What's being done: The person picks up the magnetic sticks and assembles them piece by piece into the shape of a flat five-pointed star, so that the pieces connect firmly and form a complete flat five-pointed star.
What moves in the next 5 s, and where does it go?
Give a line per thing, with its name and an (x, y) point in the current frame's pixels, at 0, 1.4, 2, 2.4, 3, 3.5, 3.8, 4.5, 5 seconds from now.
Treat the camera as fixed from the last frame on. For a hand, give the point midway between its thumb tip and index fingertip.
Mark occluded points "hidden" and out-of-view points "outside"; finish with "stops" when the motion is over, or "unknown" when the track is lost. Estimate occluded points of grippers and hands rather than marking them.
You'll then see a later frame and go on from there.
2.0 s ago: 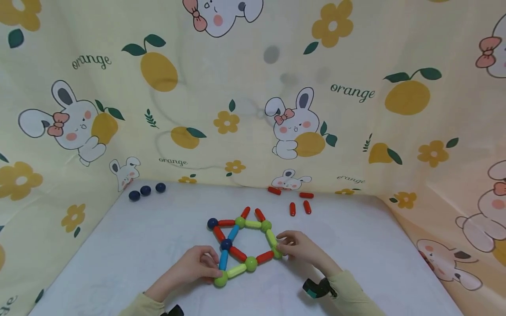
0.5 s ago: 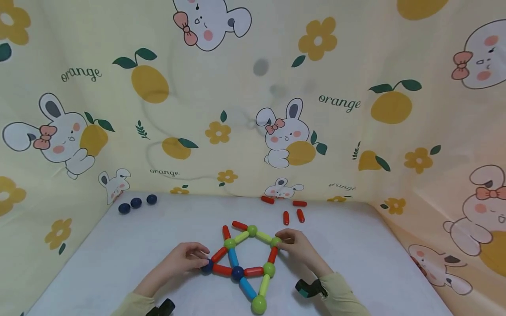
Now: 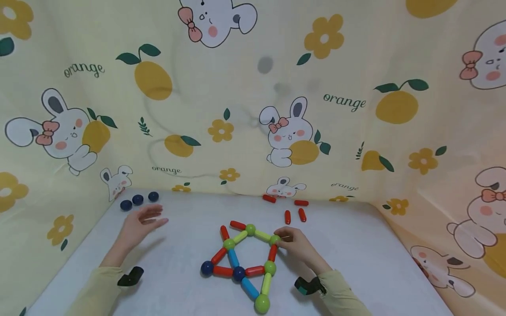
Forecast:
dark blue magnetic ball: (126, 205) (135, 213) (185, 213) (212, 219) (221, 221) stops
left hand: (170, 212) (143, 210) (191, 209) (217, 215) (226, 216) (226, 217) (229, 218) (225, 221) (215, 254)

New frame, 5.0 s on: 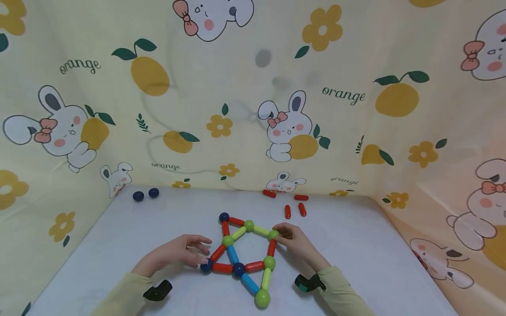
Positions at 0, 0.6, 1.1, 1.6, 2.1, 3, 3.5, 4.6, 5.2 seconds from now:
magnetic stick and ball star assembly: (245, 256) (243, 255) (237, 249) stops
dark blue magnetic ball: (224, 217) (228, 215) (241, 210) stops
red magnetic stick: (288, 212) (288, 212) (288, 212) (288, 210) (288, 209) (270, 223) stops
left hand: (215, 249) (213, 252) (209, 233) stops
right hand: (277, 233) (279, 237) (283, 245) (291, 212) (290, 211) (275, 223) (276, 221) (306, 209) (307, 210)

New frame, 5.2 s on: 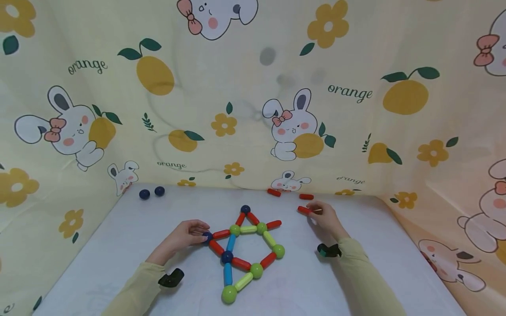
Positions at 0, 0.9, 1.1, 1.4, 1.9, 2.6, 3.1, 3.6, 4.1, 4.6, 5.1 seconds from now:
magnetic stick and ball star assembly: (242, 248) (242, 248) (242, 248) (242, 248) (241, 248) (241, 248) (242, 248) (242, 248) (247, 251) (252, 250) (256, 253)
dark blue magnetic ball: (245, 209) (245, 209) (245, 209) (245, 209) (245, 209) (245, 209) (245, 209) (245, 209) (226, 215) (216, 231) (217, 238)
red magnetic stick: (274, 225) (274, 225) (274, 225) (274, 225) (274, 225) (274, 225) (274, 225) (274, 225) (257, 213) (243, 214) (242, 217)
red magnetic stick: (304, 211) (292, 240) (291, 242) (288, 241) (285, 238) (284, 239) (284, 238) (284, 238) (272, 220) (260, 213) (259, 215)
right hand: (312, 210) (299, 236) (298, 239) (294, 237) (290, 232) (290, 231) (295, 237) (286, 250) (283, 231) (287, 238) (299, 267)

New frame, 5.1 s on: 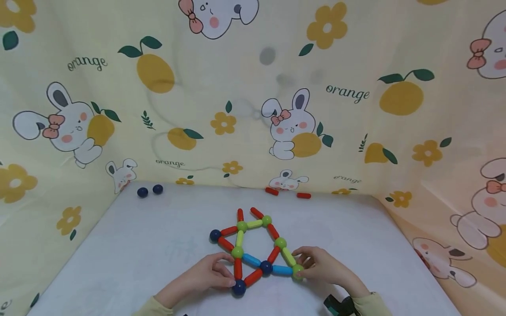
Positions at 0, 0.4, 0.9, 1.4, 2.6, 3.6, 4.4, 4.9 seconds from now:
dark blue magnetic ball: (215, 236) (216, 236) (216, 250) (224, 276) stops
dark blue magnetic ball: (157, 189) (157, 189) (157, 189) (157, 189) (157, 189) (178, 200) (210, 227) (215, 230)
red magnetic stick: (240, 215) (241, 215) (231, 220) (226, 238) stops
red magnetic stick: (257, 213) (257, 213) (245, 212) (236, 224) stops
left hand: (239, 270) (219, 231) (223, 245) (228, 267) (170, 184) (186, 200) (217, 225) (222, 226)
right hand: (297, 265) (297, 264) (303, 246) (306, 237) stops

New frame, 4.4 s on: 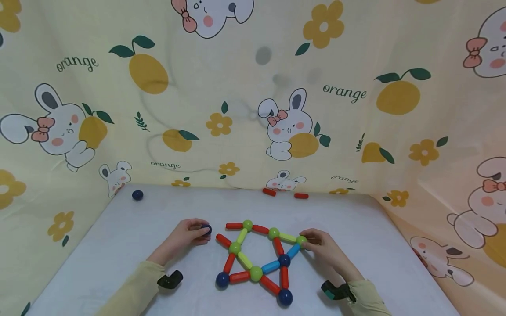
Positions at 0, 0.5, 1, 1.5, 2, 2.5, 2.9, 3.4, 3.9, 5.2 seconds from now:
magnetic stick and ball star assembly: (259, 258) (259, 259) (259, 258) (259, 258) (259, 259) (259, 258) (259, 257) (252, 250) (242, 243) (241, 240)
dark blue magnetic ball: (223, 280) (223, 280) (223, 280) (223, 280) (223, 280) (223, 280) (223, 279) (207, 255) (203, 227) (204, 223)
dark blue magnetic ball: (206, 230) (212, 233) (214, 231) (220, 226) (221, 226) (221, 226) (221, 226) (227, 212) (241, 202) (241, 202)
red magnetic stick: (224, 241) (224, 241) (224, 241) (224, 241) (224, 241) (224, 241) (224, 241) (229, 223) (235, 212) (236, 211)
red magnetic stick: (234, 226) (234, 226) (234, 226) (234, 226) (234, 226) (234, 226) (234, 226) (240, 216) (248, 211) (248, 210)
left hand: (214, 227) (219, 229) (220, 228) (224, 224) (226, 223) (225, 230) (231, 264) (214, 249) (207, 224) (207, 220)
right hand: (305, 238) (305, 237) (305, 237) (305, 238) (305, 237) (305, 237) (305, 237) (300, 252) (281, 270) (304, 196)

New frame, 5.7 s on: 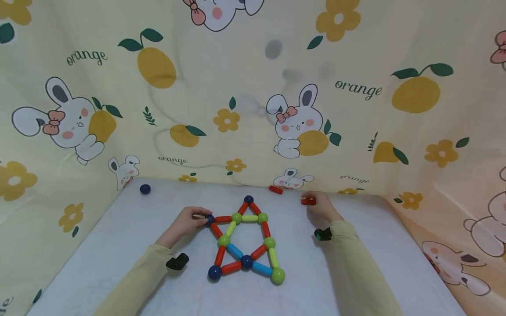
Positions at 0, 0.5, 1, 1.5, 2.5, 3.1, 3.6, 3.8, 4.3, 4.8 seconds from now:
red magnetic stick: (308, 201) (300, 209) (280, 219) (275, 222) (274, 220) (270, 219) stops
right hand: (310, 202) (301, 209) (282, 219) (278, 222) (276, 219) (285, 192) (284, 190) (282, 191) (279, 193) (286, 195)

